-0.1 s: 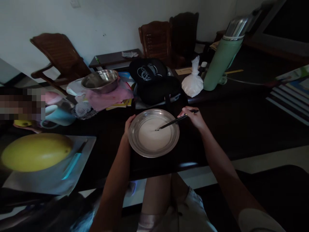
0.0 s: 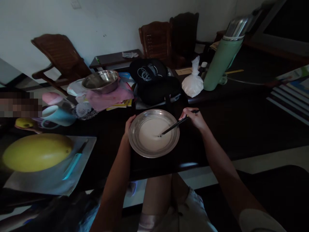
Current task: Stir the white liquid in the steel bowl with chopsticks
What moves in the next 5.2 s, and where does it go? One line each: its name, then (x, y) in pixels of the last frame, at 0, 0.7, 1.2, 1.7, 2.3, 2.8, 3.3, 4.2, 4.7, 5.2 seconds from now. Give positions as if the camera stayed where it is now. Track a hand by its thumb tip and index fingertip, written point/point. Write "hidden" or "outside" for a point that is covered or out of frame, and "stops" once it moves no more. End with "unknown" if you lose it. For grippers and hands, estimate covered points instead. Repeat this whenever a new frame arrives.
pair of black chopsticks: (179, 122) (178, 120) (175, 125) (173, 122) (174, 125) (176, 121) (176, 123) (175, 122) (177, 125) (173, 123)

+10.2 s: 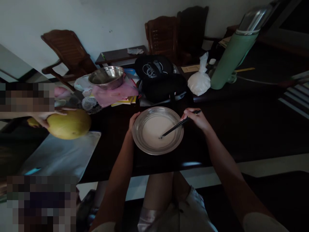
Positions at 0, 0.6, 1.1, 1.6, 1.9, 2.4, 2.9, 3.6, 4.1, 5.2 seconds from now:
pair of black chopsticks: (180, 124) (181, 119) (182, 124) (179, 121) (178, 122) (181, 117) (187, 119) (180, 118) (185, 118) (179, 119)

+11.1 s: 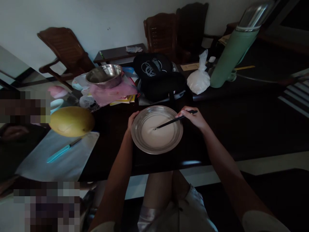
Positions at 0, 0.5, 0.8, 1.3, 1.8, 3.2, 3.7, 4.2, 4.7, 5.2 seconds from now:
pair of black chopsticks: (176, 120) (183, 117) (176, 118) (183, 117) (181, 121) (182, 118) (179, 123) (176, 123) (177, 116) (185, 117)
left hand: (140, 111)/(142, 113) (140, 111)/(142, 113) (140, 111)/(141, 113) (139, 112)/(141, 113) (139, 111)/(142, 113) (133, 117)/(130, 107) unknown
right hand: (182, 111)/(181, 117) (186, 106)/(185, 114) (183, 109)/(182, 116) (186, 107)/(185, 115) (184, 109)/(183, 117) (184, 108)/(184, 115) (183, 109)/(183, 118) (182, 111)/(181, 118) (184, 108)/(182, 114) (187, 106)/(186, 114)

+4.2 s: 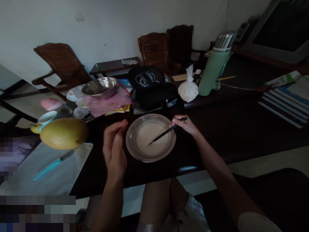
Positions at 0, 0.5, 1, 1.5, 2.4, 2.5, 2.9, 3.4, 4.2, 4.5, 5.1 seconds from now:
pair of black chopsticks: (169, 130) (170, 124) (177, 124) (173, 129) (166, 131) (169, 125) (169, 125) (175, 124) (172, 125) (169, 127) (173, 129)
right hand: (174, 118)/(174, 125) (175, 116)/(175, 122) (178, 113)/(178, 121) (176, 116)/(175, 124) (173, 120)/(171, 125) (173, 118)/(172, 123) (174, 117)/(172, 122) (177, 114)/(175, 120) (175, 116)/(174, 121) (174, 118)/(172, 123) (176, 116)/(174, 122)

